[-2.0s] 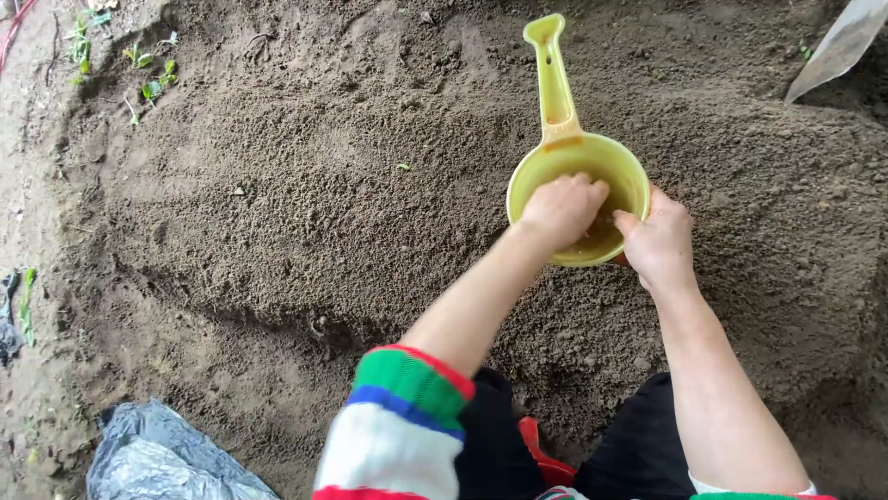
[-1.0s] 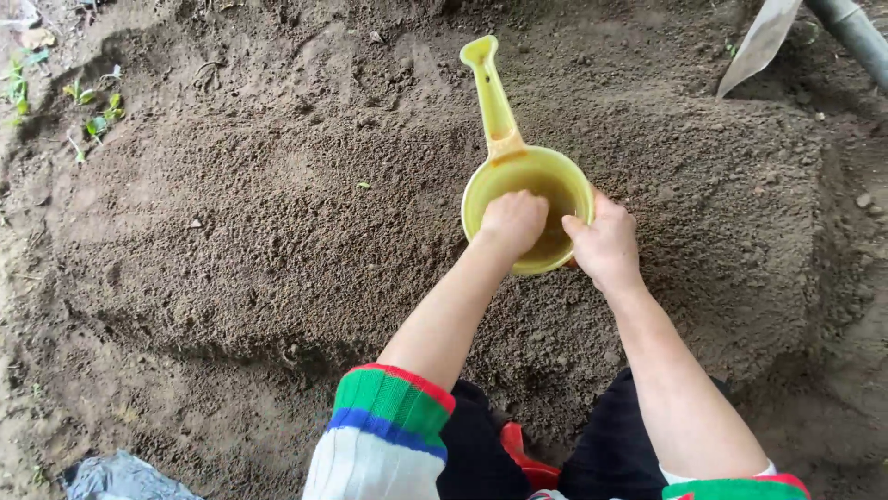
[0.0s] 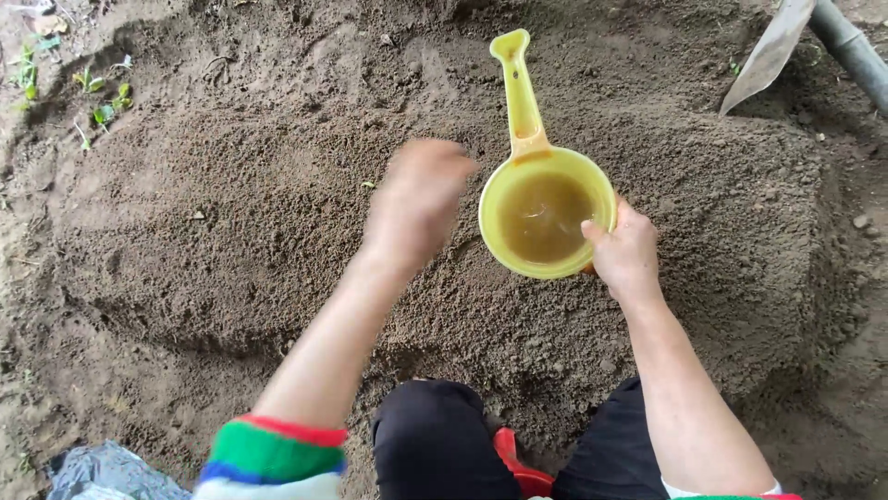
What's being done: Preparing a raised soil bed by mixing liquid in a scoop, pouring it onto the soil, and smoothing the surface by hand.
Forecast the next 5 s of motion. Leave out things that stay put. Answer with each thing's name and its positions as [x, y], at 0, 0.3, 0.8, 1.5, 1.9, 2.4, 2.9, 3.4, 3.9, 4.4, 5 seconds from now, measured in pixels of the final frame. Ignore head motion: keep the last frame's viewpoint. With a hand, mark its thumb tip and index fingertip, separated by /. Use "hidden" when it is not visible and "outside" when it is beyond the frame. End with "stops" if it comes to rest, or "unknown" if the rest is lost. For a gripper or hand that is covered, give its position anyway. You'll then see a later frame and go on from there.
yellow plastic scoop with handle: [544, 197] [538, 195] [551, 192] [542, 198] [539, 195] [557, 199] [536, 196] [547, 200] [544, 203] [424, 213] [336, 207]
left hand: [443, 191]/[444, 176] [544, 227]/[548, 229] [143, 246]/[145, 224] [514, 219]/[530, 206] [410, 166]/[434, 173] [202, 290]/[192, 249] [546, 231]/[556, 226] [227, 195]/[236, 181] [301, 243]/[257, 219] [388, 277]/[377, 221] [324, 278]/[306, 223]
right hand: [586, 218]/[599, 197] [576, 224]/[585, 200] [591, 223]/[599, 199] [579, 224]/[585, 203] [583, 225]/[593, 197] [594, 234]/[603, 196] [581, 226]/[586, 198] [591, 229]/[599, 202] [589, 231]/[592, 204] [476, 238]/[467, 202] [348, 244]/[355, 249]

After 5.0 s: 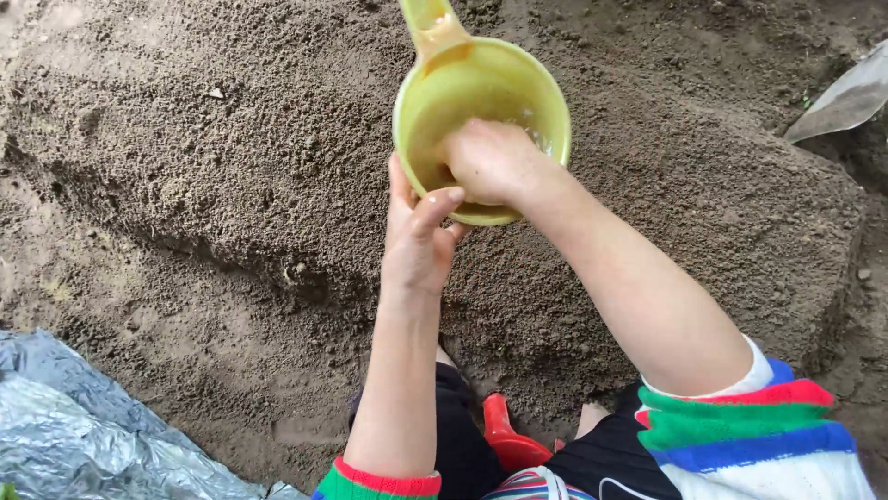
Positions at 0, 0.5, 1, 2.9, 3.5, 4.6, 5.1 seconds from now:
yellow plastic scoop with handle: [476, 118] [225, 140] [289, 129] [364, 110] [314, 115] [448, 107] [478, 103]
left hand: [458, 198]/[410, 129] [259, 203]/[204, 165] [300, 203]/[258, 154] [360, 182]/[323, 137] [322, 183]/[287, 148] [430, 180]/[400, 129] [460, 177]/[429, 122]
right hand: [447, 168]/[448, 176] [385, 88]/[361, 66] [310, 111]/[293, 94] [454, 49]/[454, 33] [395, 206]/[391, 205] unknown

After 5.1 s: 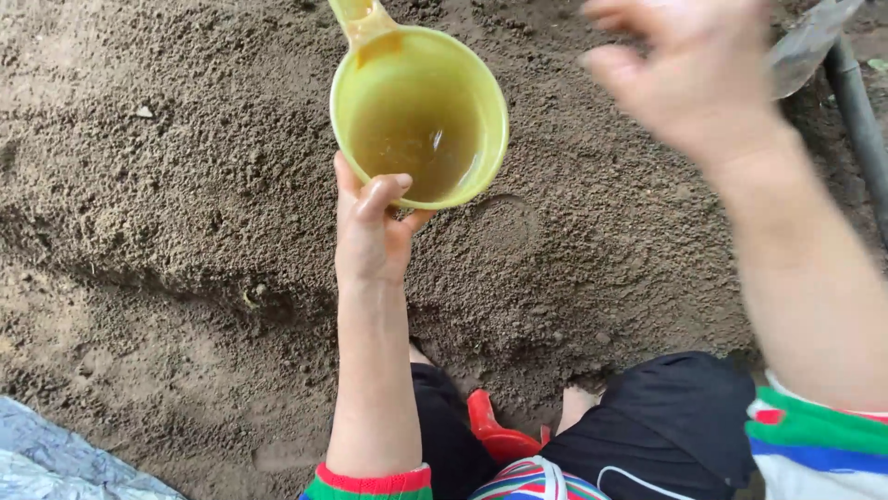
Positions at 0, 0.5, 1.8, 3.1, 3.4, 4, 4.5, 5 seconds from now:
yellow plastic scoop with handle: [413, 107] [460, 113] [469, 116] [479, 124] [529, 132] [432, 103] [438, 107] [555, 132]
left hand: [403, 187]/[366, 131] [441, 189]/[408, 139] [454, 195]/[417, 131] [464, 197]/[423, 124] [500, 207]/[469, 130] [425, 181]/[376, 111] [427, 183]/[381, 113] [515, 203]/[494, 135]
right hand: [606, 48]/[590, 24] [489, 144]/[485, 126] [815, 3]/[831, 30] unknown

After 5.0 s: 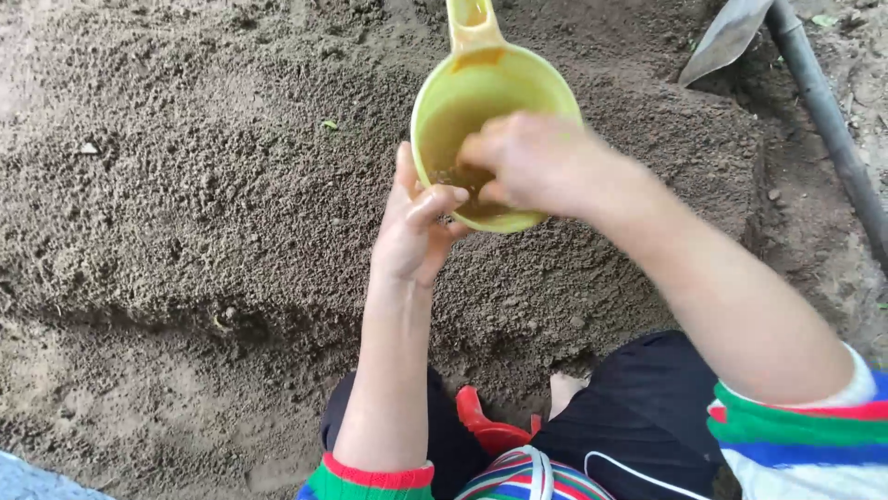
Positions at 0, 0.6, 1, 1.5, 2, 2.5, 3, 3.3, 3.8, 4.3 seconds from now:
yellow plastic scoop with handle: [495, 124] [391, 118] [492, 131] [414, 112] [418, 135] [524, 150] [440, 128] [484, 133] [521, 148] [416, 118]
left hand: [463, 200]/[438, 132] [387, 196]/[347, 133] [466, 208]/[440, 150] [406, 191]/[370, 130] [410, 212]/[376, 151] [492, 221]/[457, 155] [425, 204]/[390, 141] [464, 207]/[426, 147] [493, 213]/[451, 149] [406, 198]/[366, 138]
right hand: [488, 191]/[476, 172] [755, 181]/[768, 141] [504, 149]/[497, 127] [609, 286]/[608, 256] [741, 228]/[749, 188] [521, 191]/[509, 172] [868, 102]/[848, 106] [697, 107]/[698, 69] [554, 109]/[541, 80] [693, 57]/[708, 30]

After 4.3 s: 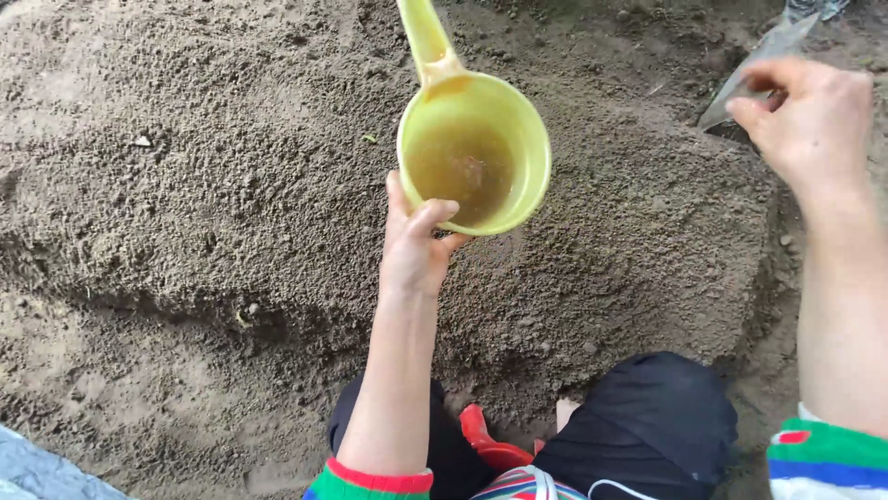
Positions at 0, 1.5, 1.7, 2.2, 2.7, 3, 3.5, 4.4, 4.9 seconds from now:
yellow plastic scoop with handle: [468, 139] [213, 417] hidden hidden hidden hidden hidden hidden hidden
left hand: [454, 211]/[417, 154] outside/[85, 453] unknown
right hand: [724, 103]/[739, 80] outside unknown

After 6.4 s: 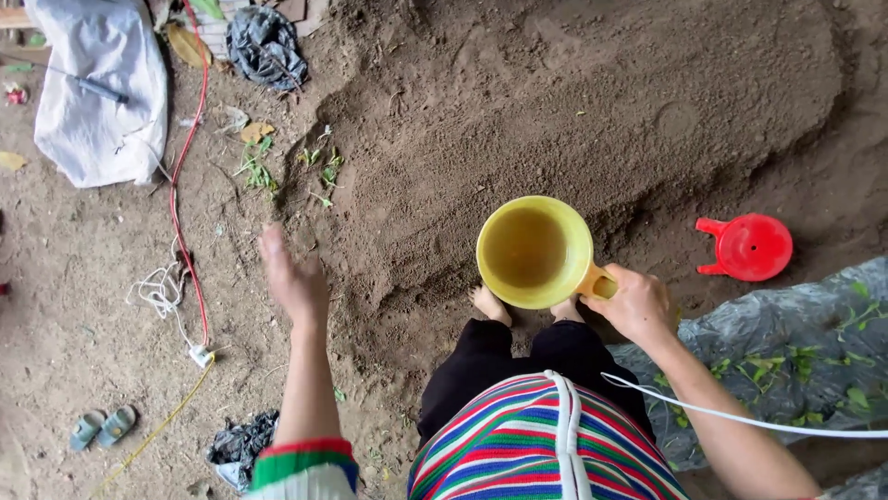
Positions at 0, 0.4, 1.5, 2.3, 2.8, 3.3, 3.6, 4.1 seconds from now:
yellow plastic scoop with handle: [542, 257] [529, 273] [533, 255] [548, 274] [533, 256] [504, 253] [503, 257] [547, 234]
left hand: [313, 267]/[293, 244] [497, 270]/[503, 273] [373, 287]/[361, 277] [413, 272]/[391, 264] [295, 274]/[270, 287] [508, 253]/[515, 243] [501, 252]/[502, 244] [484, 195]/[495, 178]
right hand: [591, 305]/[599, 284] [578, 312]/[583, 294] [571, 293]/[580, 283] [565, 297]/[570, 286] [555, 282]/[564, 272] [536, 276]/[549, 261] [549, 276]/[554, 264] [599, 266]/[598, 253]

